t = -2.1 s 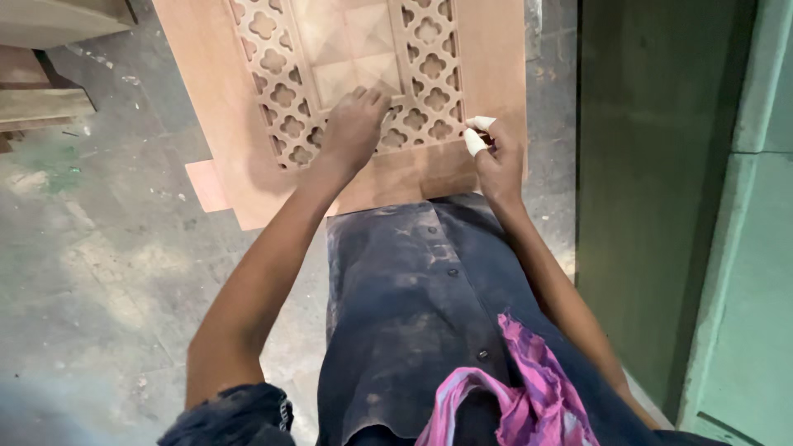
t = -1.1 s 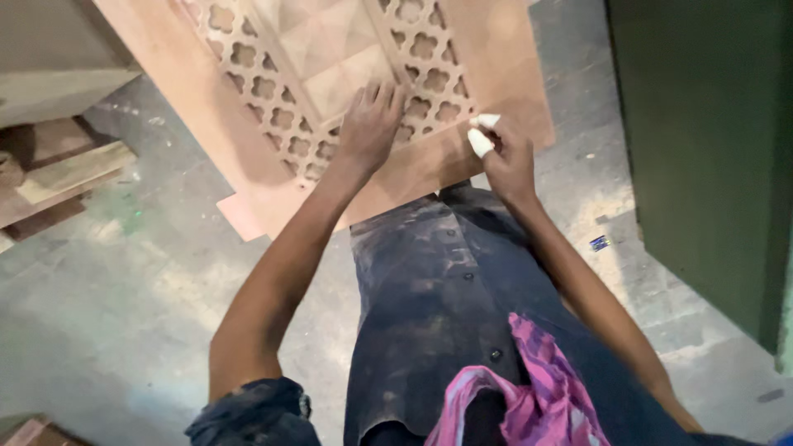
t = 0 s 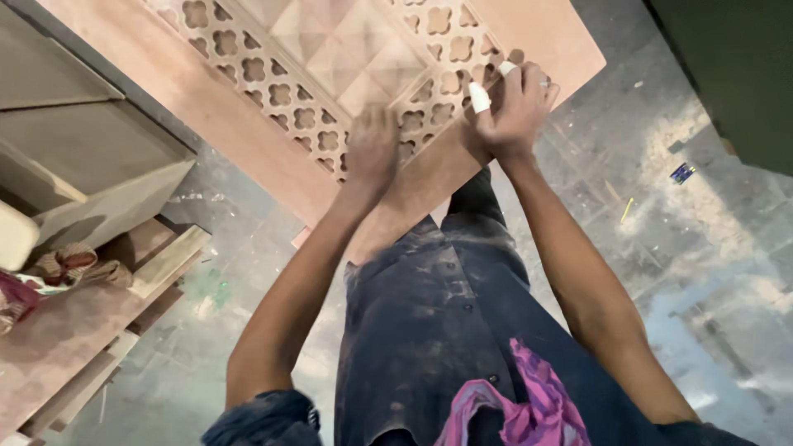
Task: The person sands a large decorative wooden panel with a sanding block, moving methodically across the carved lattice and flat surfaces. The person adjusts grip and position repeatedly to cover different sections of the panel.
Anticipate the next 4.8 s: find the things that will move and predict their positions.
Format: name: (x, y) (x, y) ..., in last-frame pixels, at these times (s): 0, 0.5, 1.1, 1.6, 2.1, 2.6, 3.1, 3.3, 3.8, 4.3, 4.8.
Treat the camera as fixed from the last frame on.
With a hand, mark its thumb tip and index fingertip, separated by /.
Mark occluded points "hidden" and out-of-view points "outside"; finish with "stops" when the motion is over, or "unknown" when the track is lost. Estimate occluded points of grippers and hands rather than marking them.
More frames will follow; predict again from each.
small folded dark gray sandpaper piece: hidden hidden (426, 75) (427, 75) (427, 74) (412, 97) (480, 85) (501, 87) (499, 105) (478, 117) (493, 120)
left hand: (391, 130)/(391, 116) (350, 142)/(363, 124) (422, 111)/(427, 96) (411, 84)/(423, 73) (413, 114)/(409, 109) (410, 102)/(420, 92) (480, 93)/(485, 71) (505, 94)/(503, 70) (499, 130)/(475, 102) (484, 123)/(489, 105) (494, 133)/(497, 127)
right hand: (478, 87)/(505, 70) (490, 100)/(510, 75) (490, 79)/(512, 68) (492, 89)/(514, 78) (493, 89)/(515, 77) (504, 84)/(515, 63) (508, 90)/(497, 63) (534, 90)/(519, 65) (526, 103)/(500, 94) (491, 123)/(479, 109) (512, 118)/(487, 96)

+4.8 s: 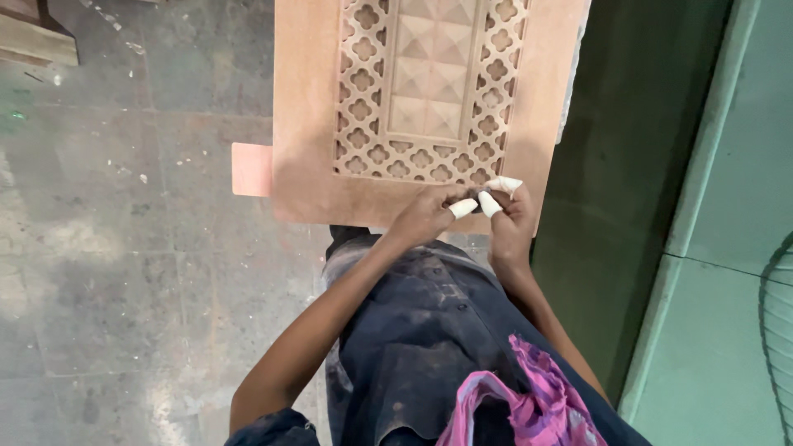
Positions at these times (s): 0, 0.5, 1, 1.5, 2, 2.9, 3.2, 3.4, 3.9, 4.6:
small folded dark gray sandpaper piece: (477, 197) (496, 185) (499, 181) (496, 162) (494, 165) (463, 160) (497, 159) (489, 158) (472, 160) (491, 150)
left hand: (468, 206)/(471, 204) (480, 192)/(485, 178) (484, 180)/(489, 174) (477, 168)/(487, 163) (469, 168)/(475, 147) (430, 167)/(426, 134) (431, 161)/(424, 130) (433, 160)/(425, 130) (431, 170)/(422, 133) (426, 154)/(403, 126)
right hand: (490, 205)/(491, 179) (491, 190)/(499, 170) (495, 191)/(489, 174) (502, 174)/(494, 167) (494, 176)/(487, 164) (477, 181)/(469, 165) (501, 159)/(488, 152) (500, 171)/(483, 157) (482, 180)/(473, 163) (504, 155)/(489, 149)

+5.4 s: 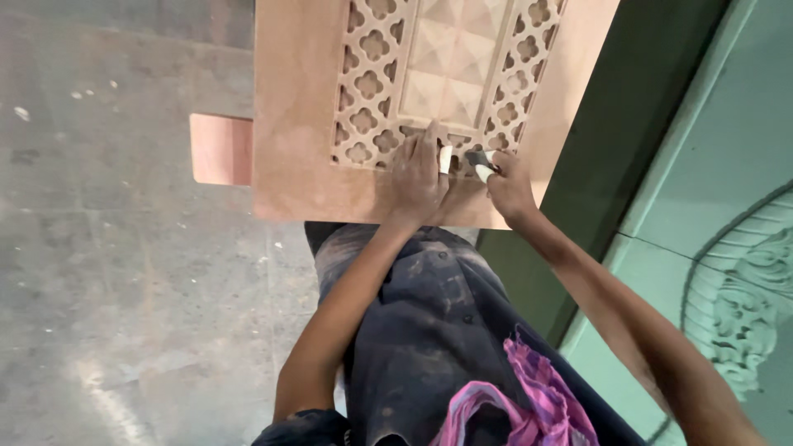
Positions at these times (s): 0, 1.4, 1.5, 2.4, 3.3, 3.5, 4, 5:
left hand: (442, 156)/(431, 121) (425, 147)/(429, 112) (427, 150)/(432, 118) (425, 146)/(431, 111) (473, 148)/(483, 137) (460, 145)/(467, 136) (462, 159)/(469, 153) (460, 151)/(454, 152)
right hand: (486, 177)/(478, 171) (458, 166)/(462, 160) (461, 172)/(463, 165) (467, 163)/(468, 164) (511, 206)/(519, 194) (518, 205)/(523, 196) (515, 175)/(529, 164) (515, 183)/(527, 170)

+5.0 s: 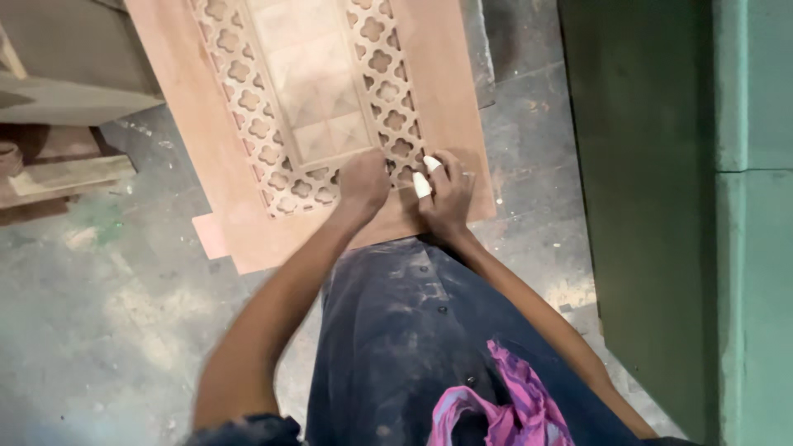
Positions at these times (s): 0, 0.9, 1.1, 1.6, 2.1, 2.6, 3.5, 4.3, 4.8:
small folded dark gray sandpaper piece: hidden (366, 175) (363, 192) (372, 180) (382, 173) (394, 166) (408, 159) (424, 170) hidden
left hand: (381, 166)/(380, 168) (369, 178)/(370, 178) (371, 196)/(362, 196) (378, 180)/(378, 178) (355, 193)/(353, 180) (341, 201)/(341, 185) (355, 203)/(363, 178) (370, 193)/(373, 163) (346, 230)/(357, 198)
right hand: (416, 176)/(424, 159) (412, 177)/(416, 163) (415, 178)/(419, 165) (388, 218)/(371, 183) (375, 197)/(368, 170) (397, 173)/(385, 158) (420, 163)/(408, 150) (426, 177)/(417, 168) (415, 203)/(399, 188)

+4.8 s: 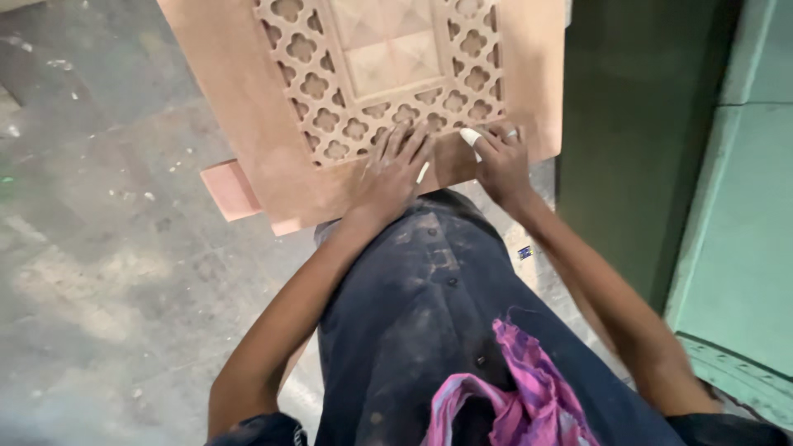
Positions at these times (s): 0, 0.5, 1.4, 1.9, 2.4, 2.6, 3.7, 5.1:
small folded dark gray sandpaper piece: hidden hidden hidden (380, 176) (465, 143) (475, 131) hidden hidden
left hand: (414, 177)/(429, 140) (415, 174)/(427, 140) (332, 195)/(332, 163) (341, 191)/(339, 156) (431, 153)/(432, 139) (448, 137)/(456, 128) (472, 108)/(466, 95) (466, 103)/(455, 85)
right hand: (493, 142)/(475, 125) (483, 151)/(478, 126) (380, 178)/(367, 157) (385, 178)/(374, 170) (471, 151)/(460, 137) (480, 142)/(468, 131) (497, 124)/(487, 104) (485, 104)/(466, 100)

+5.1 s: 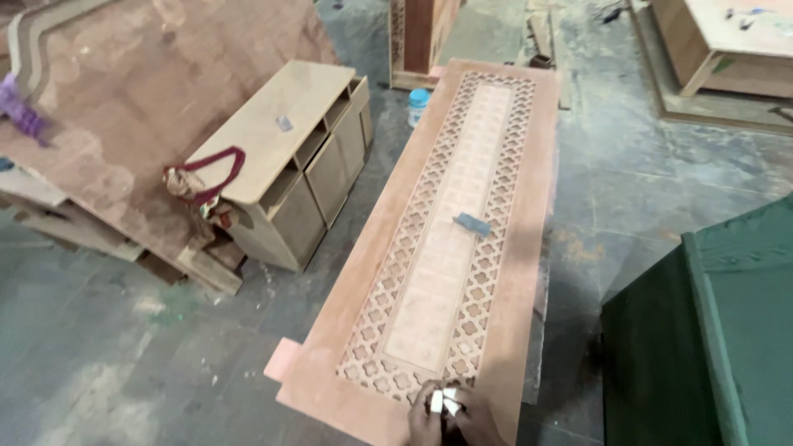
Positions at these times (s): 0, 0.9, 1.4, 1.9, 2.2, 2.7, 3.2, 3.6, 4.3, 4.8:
small folded dark gray sandpaper piece: hidden hidden hidden (466, 399) (461, 397) (454, 394) (462, 416) (452, 416) (453, 412) hidden
left hand: (438, 389)/(438, 376) (438, 407)/(437, 394) (456, 420)/(458, 407) (427, 424)/(435, 421) (420, 424)/(425, 416) (445, 418)/(454, 419) (454, 419)/(456, 406) (412, 410)/(403, 393) (408, 408)/(404, 398) (417, 411)/(411, 407)
right hand: (454, 408)/(443, 395) (452, 415)/(442, 403) (467, 427)/(455, 406) (469, 406)/(460, 389) (453, 424)/(439, 406) (461, 399)/(451, 385) (463, 422)/(460, 413) (471, 421)/(450, 408) (480, 422)/(459, 415) (477, 426)/(466, 420)

